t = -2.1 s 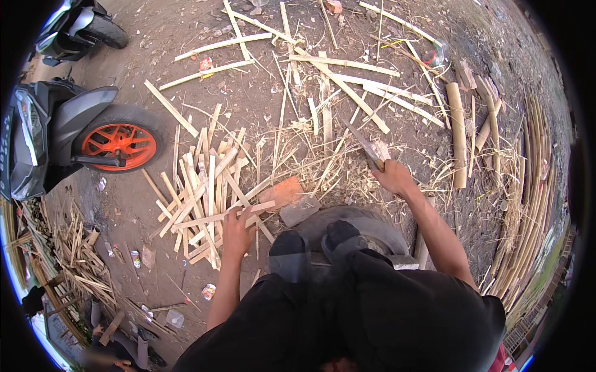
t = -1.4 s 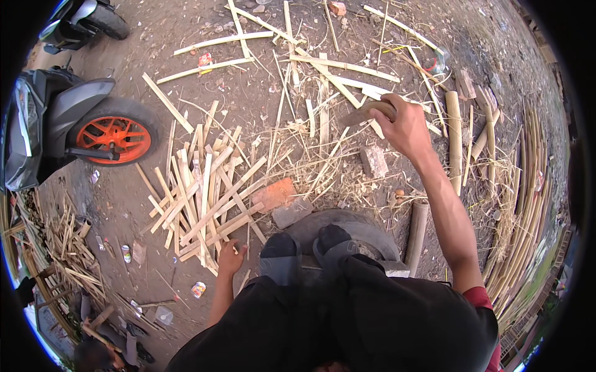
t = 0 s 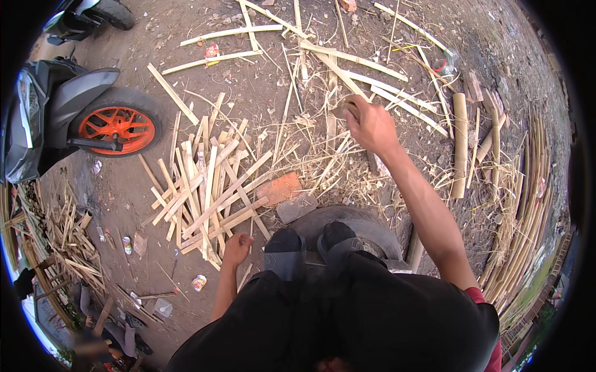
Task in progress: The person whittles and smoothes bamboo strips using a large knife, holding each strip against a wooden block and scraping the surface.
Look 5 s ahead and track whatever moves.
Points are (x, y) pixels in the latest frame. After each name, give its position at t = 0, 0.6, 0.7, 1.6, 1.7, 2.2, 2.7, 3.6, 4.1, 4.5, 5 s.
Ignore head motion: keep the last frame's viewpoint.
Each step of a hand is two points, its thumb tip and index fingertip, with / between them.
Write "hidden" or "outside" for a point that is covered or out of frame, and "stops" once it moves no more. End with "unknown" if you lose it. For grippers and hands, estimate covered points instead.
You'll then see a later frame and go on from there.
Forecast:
large knife with wooden handle: (343, 111) (375, 117) (389, 127) (348, 162) (352, 166) (345, 171) (333, 161) (340, 170) (335, 126) (373, 117) (333, 123)
wide flat bamboo strip: (332, 98) (332, 98) (332, 98) (332, 98) (332, 98) (332, 98) (332, 98) (311, 92) (338, 136) (306, 129) (298, 122)
left hand: (251, 238)/(246, 235) (248, 236)/(243, 232) (248, 235)/(243, 231) (252, 223)/(248, 219) (251, 219)/(247, 216) (227, 205)/(224, 200) (193, 166)/(227, 157) (279, 139)/(276, 141) (274, 149)/(272, 142) (244, 132)/(243, 122) (239, 127)/(239, 117)
right hand: (350, 102)/(353, 96) (413, 117)/(412, 116) (420, 128)/(419, 126) (366, 186)/(380, 191) (371, 189)/(382, 196) (364, 193)/(377, 197) (351, 180)/(364, 187) (360, 198)/(371, 202) (349, 184)/(354, 180) (354, 178)/(362, 170) (350, 178)/(356, 160)

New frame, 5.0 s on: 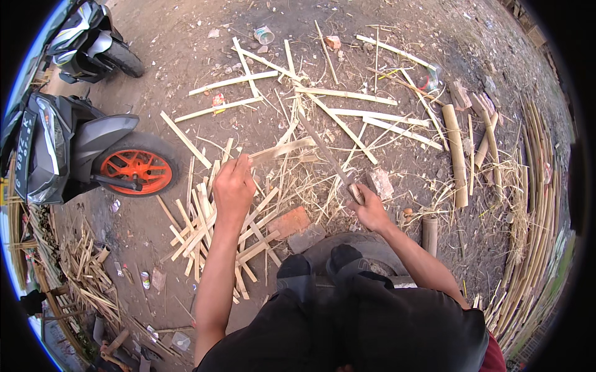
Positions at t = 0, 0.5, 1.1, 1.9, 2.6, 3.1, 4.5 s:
large knife with wooden handle: (331, 158) (322, 177) (310, 171) (291, 192) (287, 164) (272, 188) (277, 205)
wide flat bamboo strip: (276, 152) (274, 148) (269, 157) (251, 177) (253, 183) (251, 187) (245, 200)
left hand: (248, 167)/(248, 158) (241, 157)/(241, 153) (236, 148)/(246, 152) (202, 151)/(215, 164) (198, 167)/(208, 175) (202, 168)/(213, 177) (193, 180)/(203, 177)
right hand: (350, 205)/(355, 189) (341, 218)/(348, 209) (325, 207)/(334, 204) (316, 208)/(327, 221) (313, 205)/(317, 217) (311, 216)/(321, 227) (302, 214)/(315, 225)

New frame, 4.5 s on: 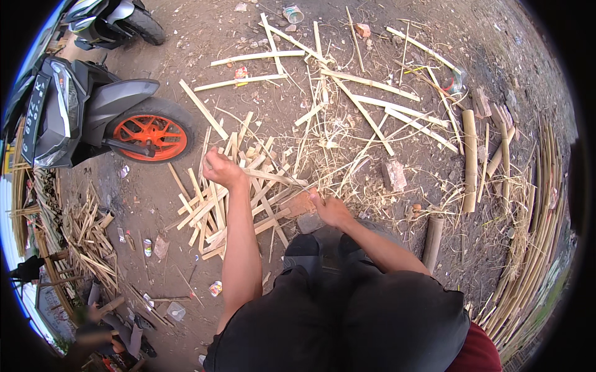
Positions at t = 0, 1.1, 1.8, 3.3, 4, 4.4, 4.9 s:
large knife with wooden handle: (291, 184) (302, 118) (268, 149) (295, 172) (293, 182) (286, 183) (282, 134)
left hand: (211, 150)/(221, 148) (205, 152)/(216, 159) (203, 158)/(214, 165) (211, 157)/(219, 165) (211, 160)/(219, 167) (209, 161)/(216, 169) (214, 155)/(221, 159)
right hand: (315, 196)/(326, 208) (321, 164)/(317, 187) (297, 186)/(305, 200) (317, 196)/(328, 205) (314, 192)/(325, 204) (306, 194)/(318, 205) (308, 187)/(312, 196)

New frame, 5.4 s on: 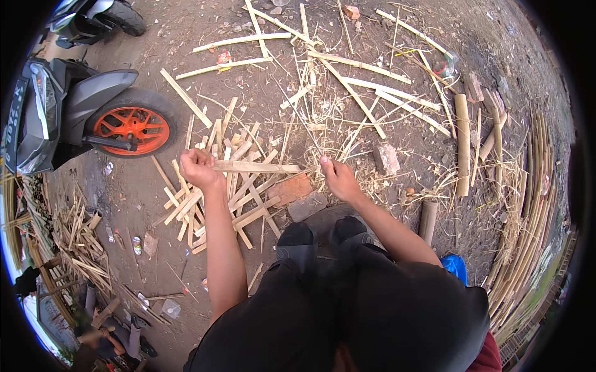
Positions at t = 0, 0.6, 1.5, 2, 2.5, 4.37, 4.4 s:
large knife with wooden handle: (300, 121) (251, 189) (241, 126) (250, 133) (245, 147) (249, 142) (249, 141)
wide flat bamboo strip: (250, 167) (266, 180) (259, 169) (261, 169) (265, 166) (271, 149) (271, 149)
left hand: (188, 150)/(195, 162) (195, 191)/(204, 202) (267, 158)/(257, 152) (271, 158)/(262, 152) (270, 159)/(258, 158) (273, 155)/(261, 152) (273, 155)/(261, 152)
right hand: (324, 159)/(329, 175) (293, 210)/(303, 214) (317, 182)/(328, 200) (318, 191)/(324, 199) (314, 201)/(327, 210) stops

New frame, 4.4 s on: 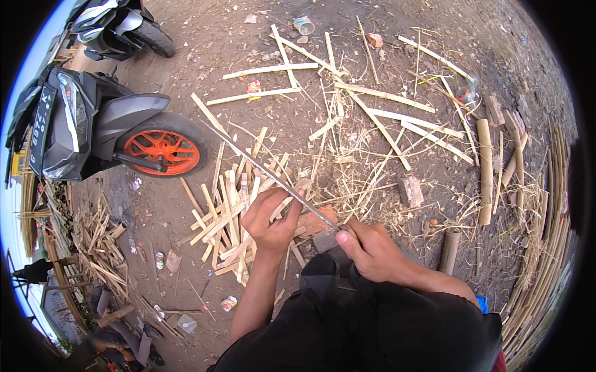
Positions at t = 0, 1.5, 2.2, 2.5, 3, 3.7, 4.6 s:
large knife with wooden handle: (277, 180) (304, 190) (312, 187) (311, 185) (297, 165) (306, 186) (311, 171)
wide flat bamboo strip: (298, 189) (307, 182) (311, 179) (311, 176) (285, 154) (302, 173) (320, 169)
left hand: (300, 194)/(289, 191) (297, 118)/(271, 21) (304, 121)/(313, 79) (298, 117)/(305, 85) (283, 123)/(290, 106) (295, 157)/(286, 154) (316, 141)/(313, 135)
right hand: (338, 236)/(352, 243) (345, 226)/(357, 240) (343, 215)/(355, 234) (340, 213)/(358, 222) (324, 185)/(352, 195) (323, 208)/(343, 222) (328, 206)/(338, 203)

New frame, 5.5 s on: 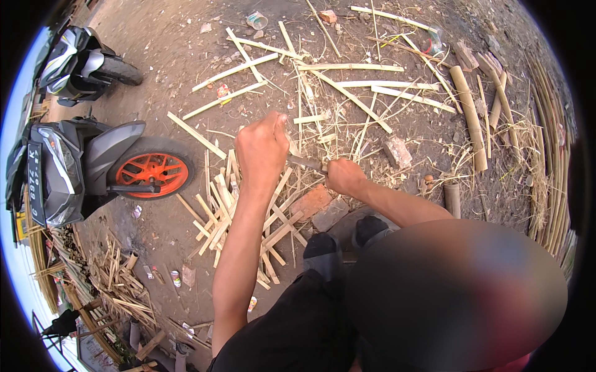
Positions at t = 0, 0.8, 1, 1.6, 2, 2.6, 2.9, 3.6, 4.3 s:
large knife with wooden handle: (298, 160) (293, 166) (286, 167) (303, 177) (290, 171) (329, 187) (315, 210) (379, 163) (333, 206)
wide flat bamboo strip: (292, 149) (283, 150) (278, 154) (303, 160) (278, 151) (263, 151) (271, 154) (252, 148) (274, 157)
left hand: (280, 118)/(277, 120) (273, 132)/(270, 127) (261, 136)/(259, 136) (298, 144)/(297, 140) (262, 131)/(256, 125) (232, 125)/(239, 133) (239, 118)/(243, 125) (167, 162)/(173, 165) (204, 170)/(205, 171)
right hand: (331, 179)/(336, 177) (332, 183)/(334, 182) (326, 178)/(326, 177) (324, 190)/(329, 185) (332, 189)/(334, 185) (362, 209)/(367, 204) (357, 223)/(360, 217) (403, 185)/(408, 182) (372, 215)/(387, 203)

